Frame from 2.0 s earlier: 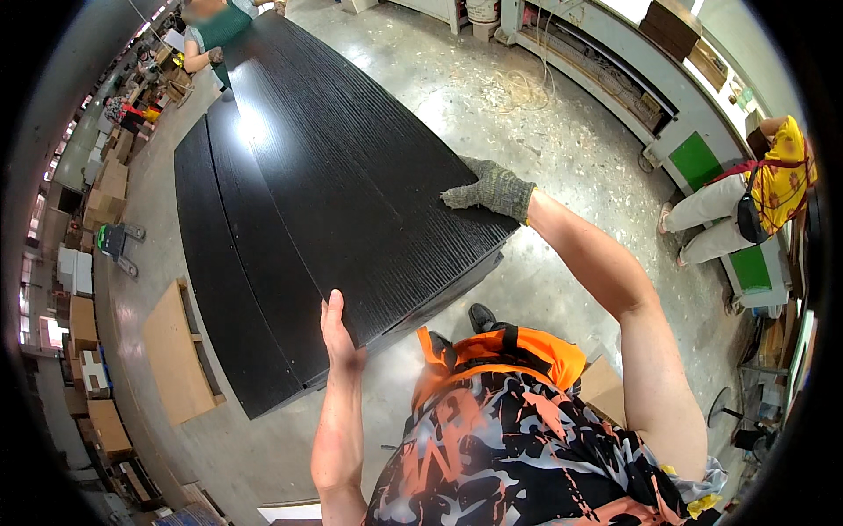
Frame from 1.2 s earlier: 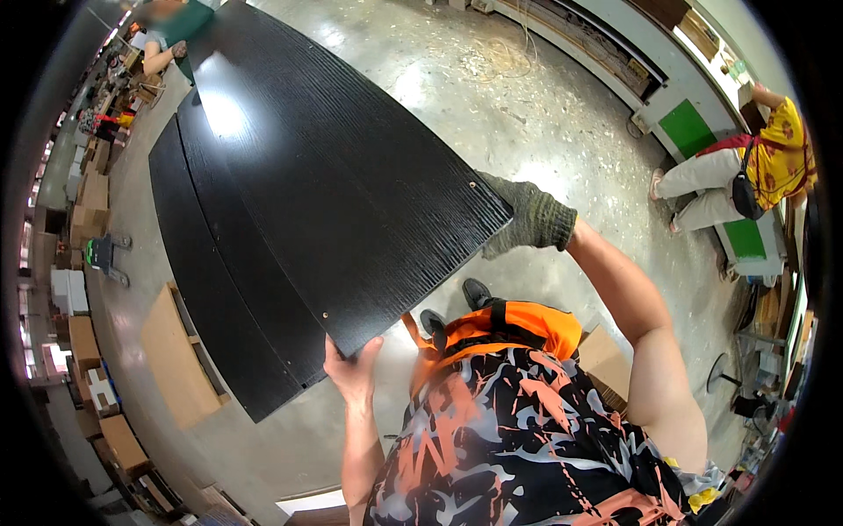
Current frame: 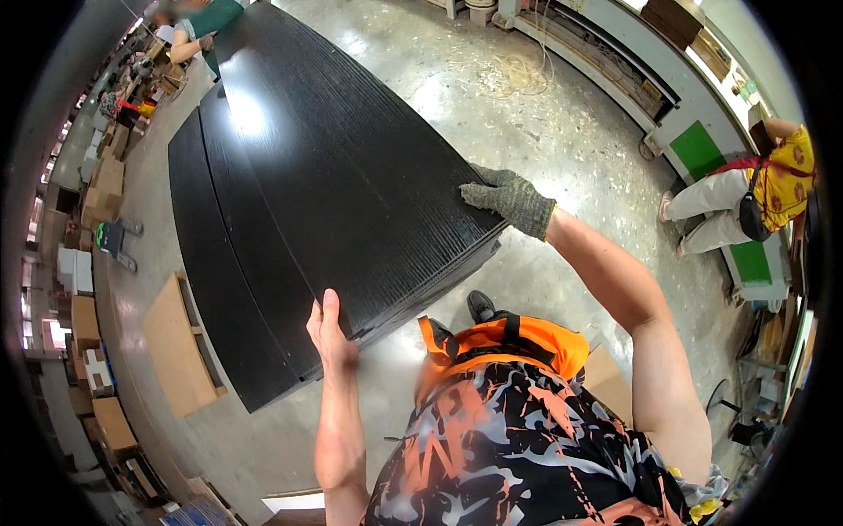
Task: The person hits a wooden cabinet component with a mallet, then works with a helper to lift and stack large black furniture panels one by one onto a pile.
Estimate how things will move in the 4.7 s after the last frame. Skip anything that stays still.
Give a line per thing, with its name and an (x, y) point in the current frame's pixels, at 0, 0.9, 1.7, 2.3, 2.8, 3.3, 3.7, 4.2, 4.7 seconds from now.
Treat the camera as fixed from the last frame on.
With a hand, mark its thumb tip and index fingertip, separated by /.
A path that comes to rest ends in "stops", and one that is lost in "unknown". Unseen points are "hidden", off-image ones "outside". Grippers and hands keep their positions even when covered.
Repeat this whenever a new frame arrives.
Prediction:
black wood-grain panel: (336, 158) (321, 141) (317, 103) stops
bunch of long black panels: (208, 256) (208, 256) (208, 256) (208, 256) (218, 263) (233, 246) (242, 249) stops
left hand: (329, 293)/(334, 281) (370, 297)/(369, 290) (376, 318)/(376, 307) (346, 403)/(350, 398) (308, 408)/(310, 408) (273, 379)/(271, 388) (296, 370)/(302, 370) stops
right hand: (462, 194)/(457, 178) (485, 209)/(479, 197) (513, 184)/(513, 140) (445, 316)/(436, 313) (413, 346)/(407, 343) (373, 348)/(375, 352) (384, 344)/(388, 343) (371, 343)/(373, 351) (381, 339)/(393, 346)

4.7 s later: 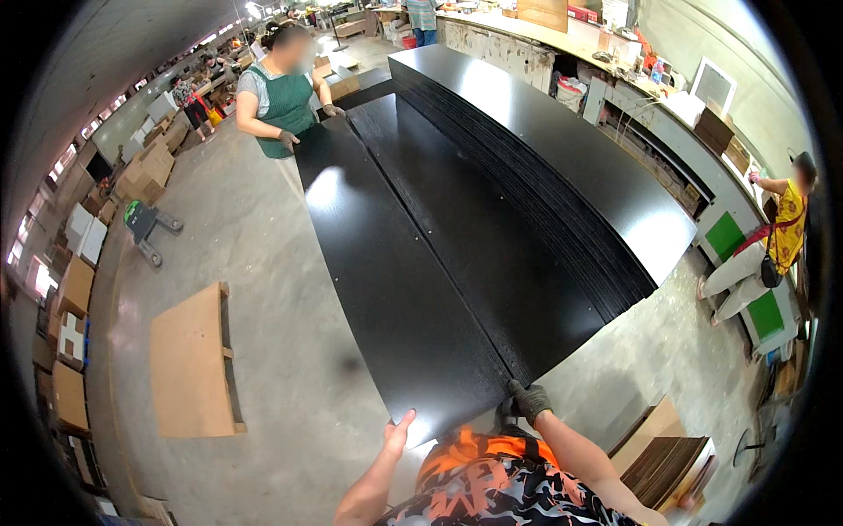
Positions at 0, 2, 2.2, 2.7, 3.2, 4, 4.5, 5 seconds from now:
bunch of long black panels: (385, 267) (362, 265) (359, 265) (349, 245) (408, 221) (475, 197) (460, 205) (493, 196)
left hand: (412, 413)/(405, 413) (401, 415)/(396, 413) (396, 414)/(389, 409) (363, 426)/(359, 426) (423, 368)/(425, 373) (526, 300)/(498, 325) (521, 303)/(492, 319) (552, 284)/(535, 297)
right hand: (511, 385)/(515, 395) (454, 356)/(477, 320) (451, 364)/(474, 344) (440, 375)/(474, 353) (530, 279)/(551, 282) (599, 227)/(604, 228) (627, 199)/(635, 175) (620, 200)/(624, 192)

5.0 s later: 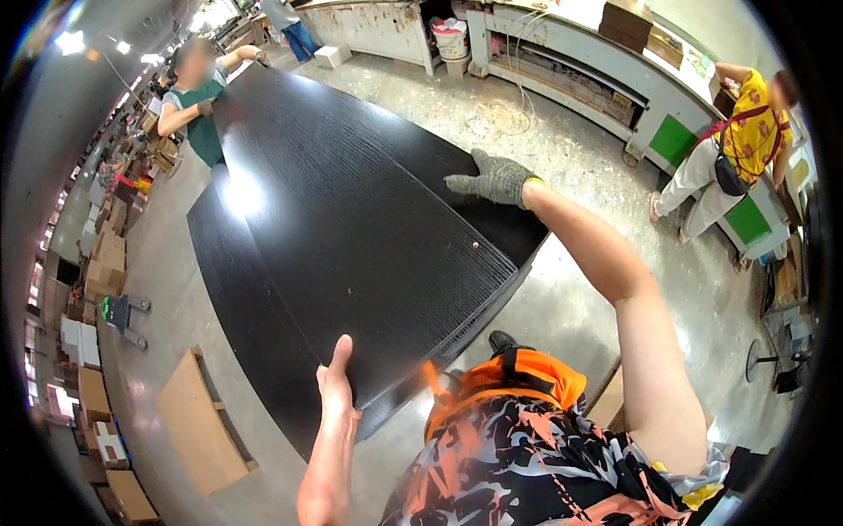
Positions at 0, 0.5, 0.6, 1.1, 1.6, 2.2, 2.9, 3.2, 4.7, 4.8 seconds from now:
bunch of long black panels: (336, 217) (345, 216) (349, 212) (367, 204) (375, 196) (374, 200) (373, 205) (375, 201) (361, 167) (358, 170)
left hand: (351, 339)/(359, 342) (362, 331)/(376, 334) (367, 327)/(381, 328) (383, 318)/(393, 318) (399, 314)/(396, 314) (444, 357)/(410, 352) (444, 361)/(406, 353) (439, 364)/(399, 351) (445, 320)/(445, 325) (443, 322)/(443, 327)
right hand: (453, 189)/(479, 161) (474, 172)/(463, 189) (473, 169)/(462, 190) (499, 175)/(482, 190) (508, 171)/(491, 186) (535, 252)/(523, 210) (541, 248)/(528, 219) (538, 247)/(527, 217) (537, 224)/(527, 216) (537, 226)/(524, 218)

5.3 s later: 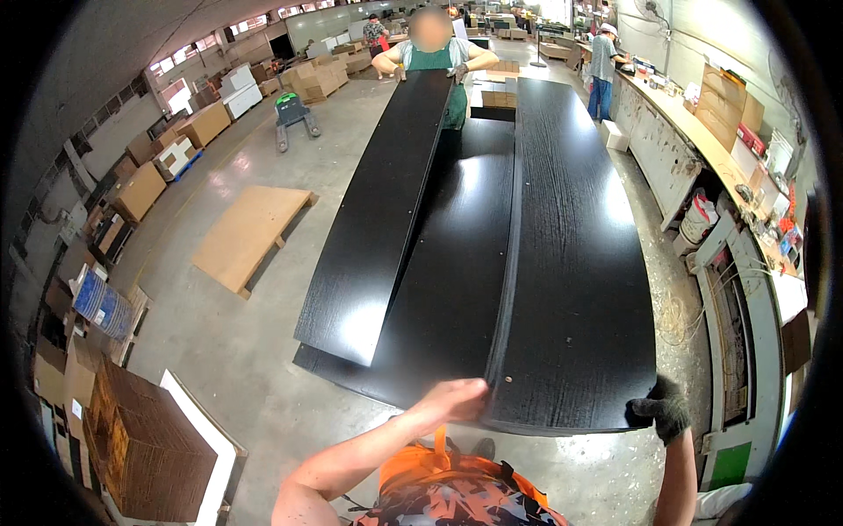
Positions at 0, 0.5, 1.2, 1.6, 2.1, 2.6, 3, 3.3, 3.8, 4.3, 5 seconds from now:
bunch of long black panels: (577, 237) (592, 193) (592, 193) (592, 193) (592, 193) (592, 193) (592, 193) (592, 193) (592, 193) (592, 193) hidden
bunch of long black panels: (378, 210) (378, 210) (402, 206) (405, 207) (393, 205) (416, 202) (501, 206) (518, 215) (515, 220) (531, 250) (557, 260)
left hand: (478, 386)/(475, 382) (321, 322)/(302, 320) (358, 333)/(351, 339) (357, 332)/(355, 339) (338, 328)/(336, 338) (349, 299)/(356, 306) (420, 290)/(411, 301) (443, 300)/(431, 310) (434, 300)/(431, 301) (446, 314)/(441, 316) (449, 310)/(457, 319)
right hand: (636, 410)/(646, 383) (440, 391)/(466, 365) (411, 328)/(453, 320) (413, 348)/(447, 353) (403, 341)/(431, 354) (450, 302)/(491, 322) (538, 295)/(573, 313) (565, 305)/(594, 318) (587, 309)/(610, 302) (630, 336)/(629, 340) (645, 340)/(623, 339)

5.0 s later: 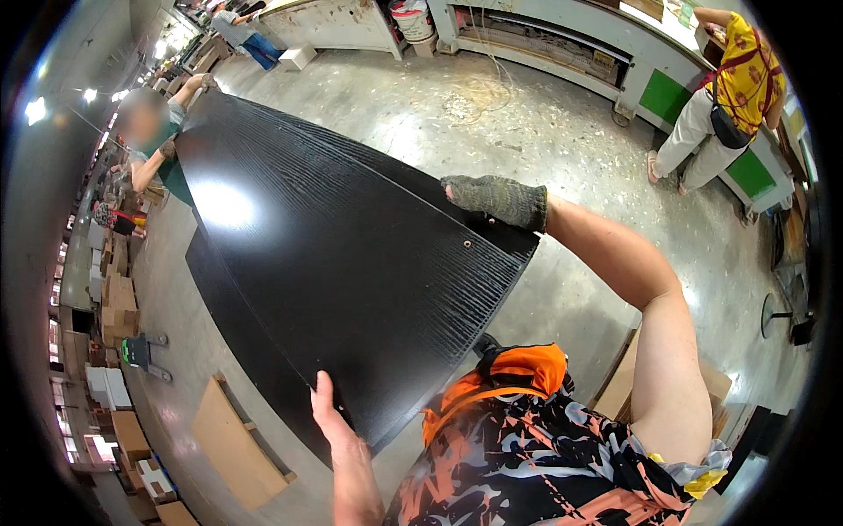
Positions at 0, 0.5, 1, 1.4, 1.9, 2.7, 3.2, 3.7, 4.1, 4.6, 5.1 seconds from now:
bunch of long black panels: (323, 230) (337, 230) (323, 222) (311, 205) (300, 192) (290, 188) stops
long black panel: (284, 308) (284, 308) (284, 308) (284, 308) (284, 308) (293, 298) (307, 287) (307, 288) (307, 306) (297, 316) (288, 316)
left hand: (314, 375)/(333, 359) (341, 371)/(347, 354) (368, 365)/(361, 347) (397, 358)/(396, 347) (409, 347)/(401, 339) (368, 396)/(356, 397) (398, 400)/(390, 400) (413, 393)/(409, 396) (409, 401)/(406, 407) (409, 405)/(408, 412) (410, 406)/(395, 412)
right hand: (443, 191)/(438, 199) (446, 182)/(440, 207) (467, 210)/(451, 207) (505, 238)/(487, 208) (515, 232)/(491, 204) (586, 228)/(582, 238) (495, 316)/(499, 320) (480, 326)/(484, 317) (475, 333)/(480, 328) (432, 361)/(437, 332) (403, 327)/(426, 292)

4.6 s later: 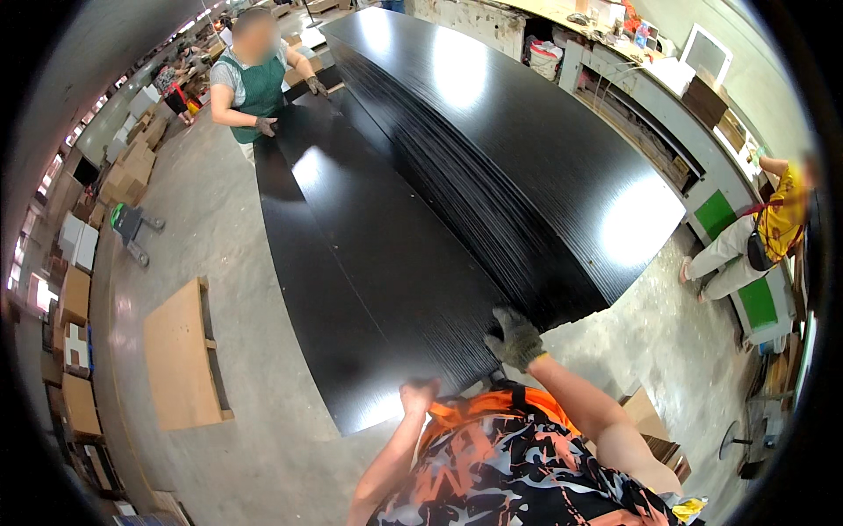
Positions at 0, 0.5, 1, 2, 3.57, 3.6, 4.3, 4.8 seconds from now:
long black panel: (382, 237) (360, 236) (347, 244) (342, 240) (310, 265) stops
left hand: (436, 380)/(428, 388) (435, 381)/(410, 385) (420, 370)/(395, 382) (393, 365)/(376, 380) (328, 403)/(344, 403) (330, 405)/(344, 405) (342, 406)/(349, 404) (341, 403)/(348, 399)
right hand: (490, 339)/(503, 314) (466, 300)/(494, 280) (462, 324)/(487, 300) (456, 333)/(477, 312) (407, 398)/(435, 370) (408, 398)/(436, 369) (401, 395)/(429, 374) (388, 390)/(419, 371)

